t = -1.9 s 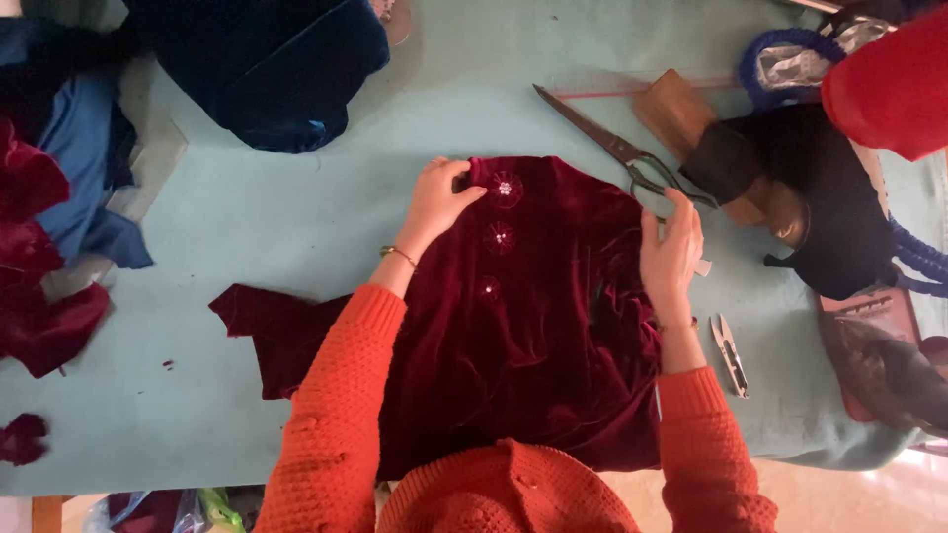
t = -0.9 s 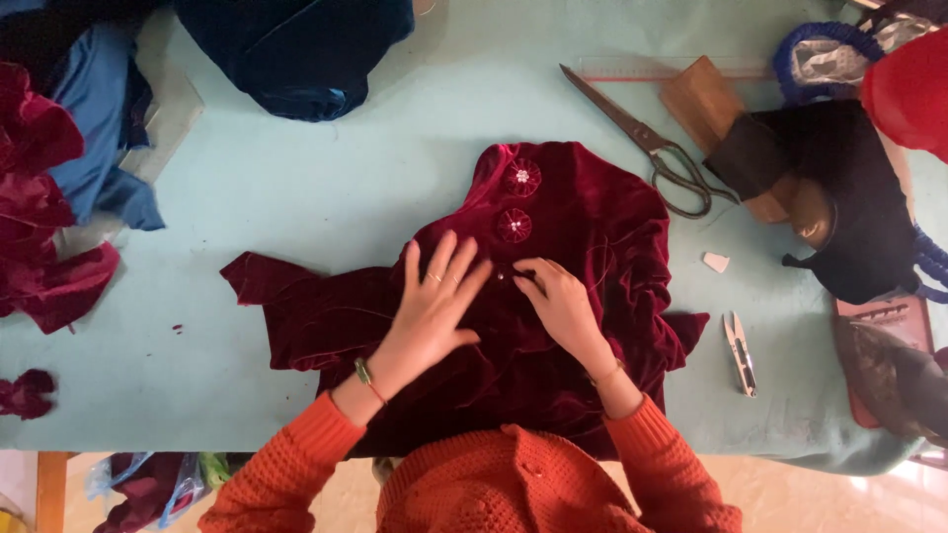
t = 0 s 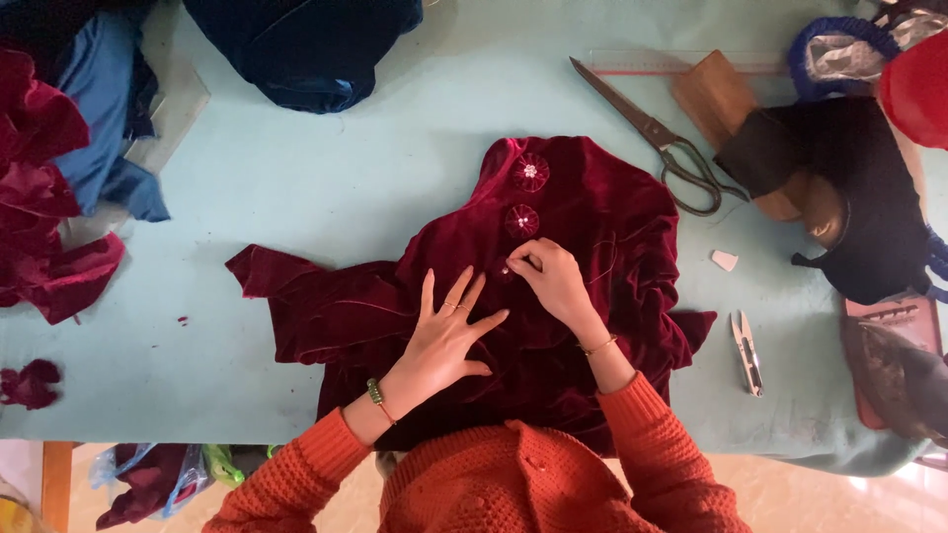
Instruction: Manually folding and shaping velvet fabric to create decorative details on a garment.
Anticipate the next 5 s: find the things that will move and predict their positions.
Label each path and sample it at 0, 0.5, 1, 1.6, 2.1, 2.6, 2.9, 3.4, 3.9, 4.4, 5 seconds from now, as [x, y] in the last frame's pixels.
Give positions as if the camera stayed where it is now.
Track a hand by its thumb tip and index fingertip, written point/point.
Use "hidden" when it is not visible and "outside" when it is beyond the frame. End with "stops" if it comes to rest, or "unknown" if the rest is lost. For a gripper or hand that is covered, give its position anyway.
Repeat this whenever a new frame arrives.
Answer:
left hand: [489, 374]/[504, 314] [488, 374]/[506, 314] [487, 388]/[505, 327] [482, 363]/[480, 307] [464, 247]/[441, 226] [500, 273]/[466, 259] [489, 258]/[471, 262] [506, 269]/[481, 268] [504, 271]/[487, 259] [502, 273]/[484, 270] [507, 282]/[480, 283]
right hand: [514, 263]/[510, 259] [513, 262]/[511, 263] [578, 289]/[574, 281] [522, 304]/[521, 304] [510, 311]/[513, 282] [504, 307]/[510, 277] [504, 306]/[507, 276] [503, 305]/[510, 278] [506, 304]/[509, 277] [507, 304]/[509, 279] [558, 295]/[551, 274]

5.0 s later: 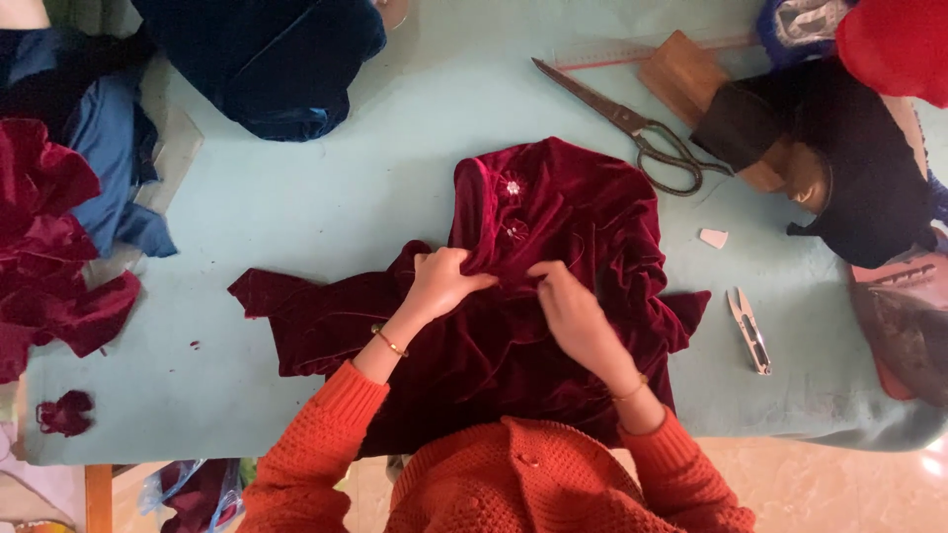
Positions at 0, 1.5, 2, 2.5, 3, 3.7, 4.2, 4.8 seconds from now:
burgundy velvet garment: [504, 303] [496, 360] [496, 360] [496, 361] [500, 359] [562, 407] [576, 356] [533, 379]
small velvet rosette with a single pearl: hidden [529, 399] [534, 403] [537, 406] [544, 397] [602, 421] hidden hidden
left hand: [493, 281]/[467, 285] [524, 387]/[521, 371] [527, 387]/[532, 373] [534, 386]/[539, 374] [542, 379]/[543, 365] [576, 393]/[559, 384] [535, 328]/[523, 310] [559, 344]/[555, 305]
right hand: [539, 289]/[530, 268] [535, 367]/[516, 370] [537, 371]/[519, 367] [549, 389]/[539, 385] [550, 377]/[545, 372] [658, 356]/[598, 342] [571, 356]/[569, 343] [572, 362]/[570, 343]

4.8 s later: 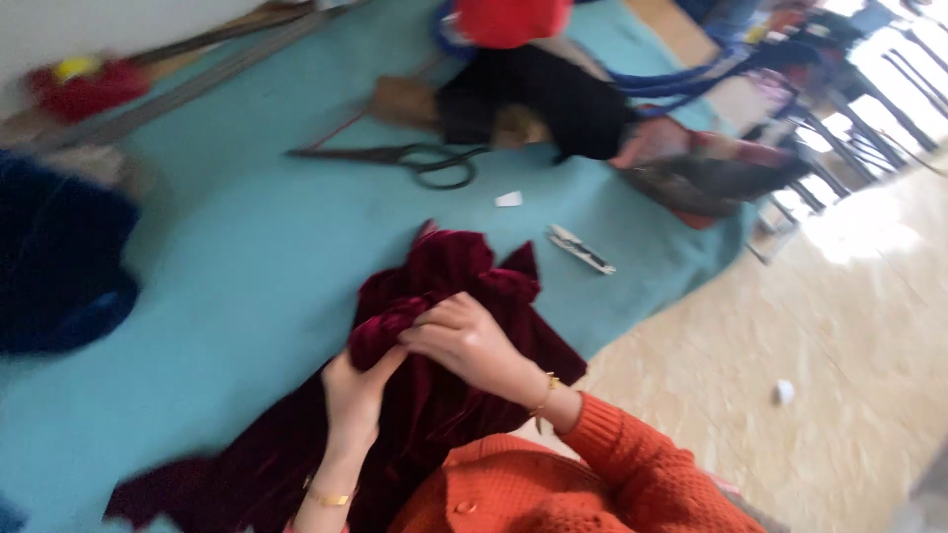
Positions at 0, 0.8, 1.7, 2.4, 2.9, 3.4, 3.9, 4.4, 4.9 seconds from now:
burgundy velvet garment: [400, 385] [368, 390] [368, 391] [369, 390] [363, 389] [371, 388] [362, 392] stops
small velvet rosette with a single pearl: hidden [390, 337] [391, 334] hidden hidden hidden [417, 388] [392, 374] [383, 370]
sewing needle with thread: hidden [429, 306] [457, 244] [470, 279] [408, 344] [446, 318] [487, 290] [406, 348] [422, 352]
left hand: [402, 342]/[384, 315] [397, 335]/[389, 339] [395, 338]/[384, 337] [388, 357]/[389, 351] [380, 381]/[386, 379] [362, 363]/[350, 341] [414, 391]/[415, 371] [398, 382]/[391, 379] [392, 375]/[381, 378]
right hand: [408, 348]/[403, 335] [433, 293]/[434, 308] [468, 232]/[452, 243] [475, 268]/[471, 275] [419, 348]/[420, 356] [466, 317]/[471, 322] [495, 271]/[494, 283] [415, 344]/[402, 342] [428, 356]/[428, 345]

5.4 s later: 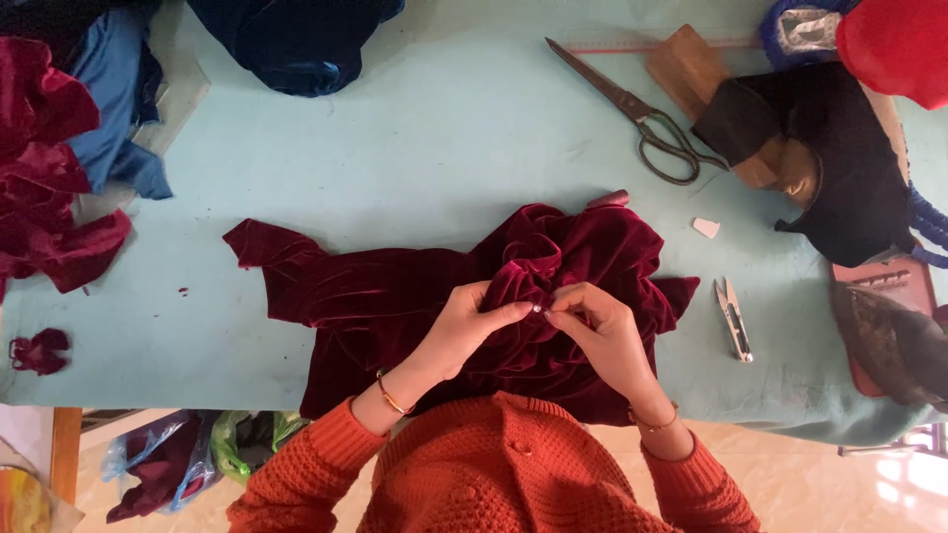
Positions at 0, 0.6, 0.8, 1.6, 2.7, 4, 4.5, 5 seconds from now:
small velvet rosette with a single pearl: [536, 308] [535, 305] [533, 306] [534, 303] [533, 307] hidden hidden [528, 341]
sewing needle with thread: [545, 309] [541, 307] [538, 305] [540, 301] [542, 302] hidden hidden [575, 219]
left hand: [542, 309]/[520, 319] [540, 298]/[527, 310] [538, 301]/[527, 304] [540, 310]/[530, 308] [535, 318]/[531, 308] [511, 314]/[513, 316] [511, 317]/[513, 320] [524, 343]/[526, 316]
right hand: [546, 316]/[548, 311] [545, 312]/[544, 304] [545, 309]/[543, 304] [549, 309]/[541, 300] [557, 303]/[552, 306] [546, 293]/[528, 292] [524, 292]/[517, 296] [575, 218]/[572, 223]

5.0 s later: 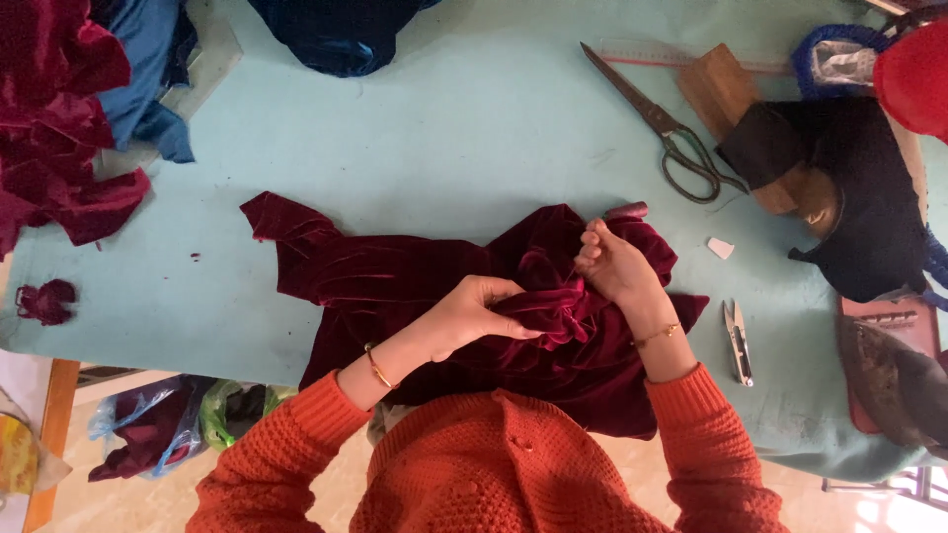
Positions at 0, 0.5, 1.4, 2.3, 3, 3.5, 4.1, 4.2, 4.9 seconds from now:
small velvet rosette with a single pearl: [544, 339] [547, 333] [528, 326] [533, 316] [535, 315] [536, 312] [533, 294] [531, 284] [521, 272]
sewing needle with thread: [595, 225] [588, 211] hidden hidden hidden hidden hidden hidden [550, 304]
left hand: [539, 341]/[543, 314] [549, 326]/[551, 317] [526, 341]/[534, 307] [529, 327]/[532, 301] [530, 327]/[534, 299] [534, 326]/[536, 296] [533, 308]/[529, 280] [532, 299]/[525, 274] [525, 285]/[515, 265]
right hand: [596, 223]/[592, 228] [584, 224]/[580, 218] [542, 331]/[542, 327] [540, 350]/[536, 334] [547, 342]/[538, 330] [560, 323]/[538, 323] [537, 298]/[534, 280] [543, 284]/[538, 253] [553, 309]/[554, 320]

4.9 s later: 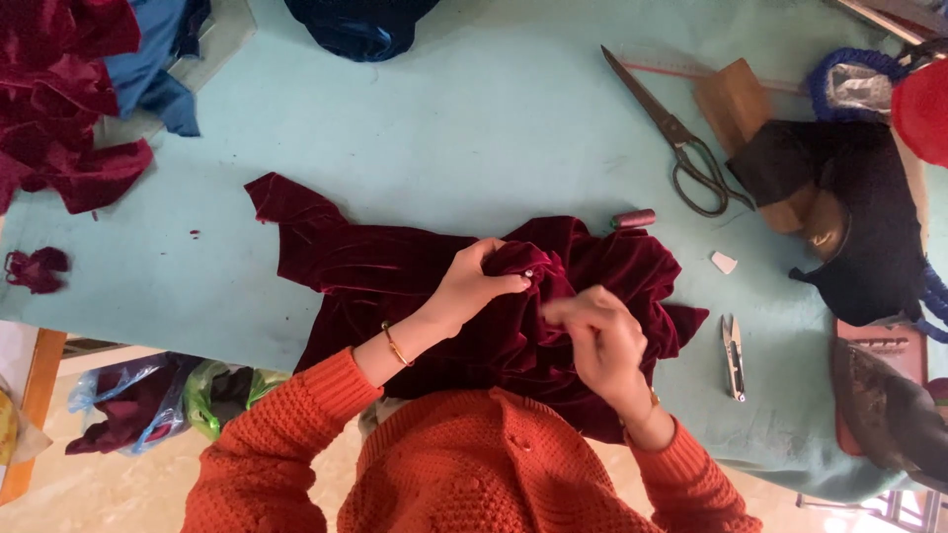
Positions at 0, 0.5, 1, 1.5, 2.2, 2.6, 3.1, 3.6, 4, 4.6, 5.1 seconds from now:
sewing needle with thread: [560, 308] [570, 325] [538, 290] [535, 292] hidden hidden hidden hidden [560, 300] [547, 300] [552, 297]
left hand: [533, 286]/[523, 266] [532, 282]/[520, 261] [538, 284]/[528, 266] [532, 287]/[527, 262] [516, 304]/[527, 271] [547, 323]/[535, 318] [538, 328]/[525, 325] [545, 327]/[537, 329] [542, 323]/[535, 325] [536, 305]/[531, 316] [535, 301]/[531, 314]
right hand: [563, 312]/[562, 324] [583, 326]/[584, 319] [548, 300]/[544, 298] [540, 306]/[540, 293] [537, 300]/[542, 304] [586, 284]/[550, 273] [549, 312]/[548, 304] [615, 292]/[600, 301] [568, 307]/[565, 300] [553, 302]/[553, 302] [556, 302]/[556, 286]

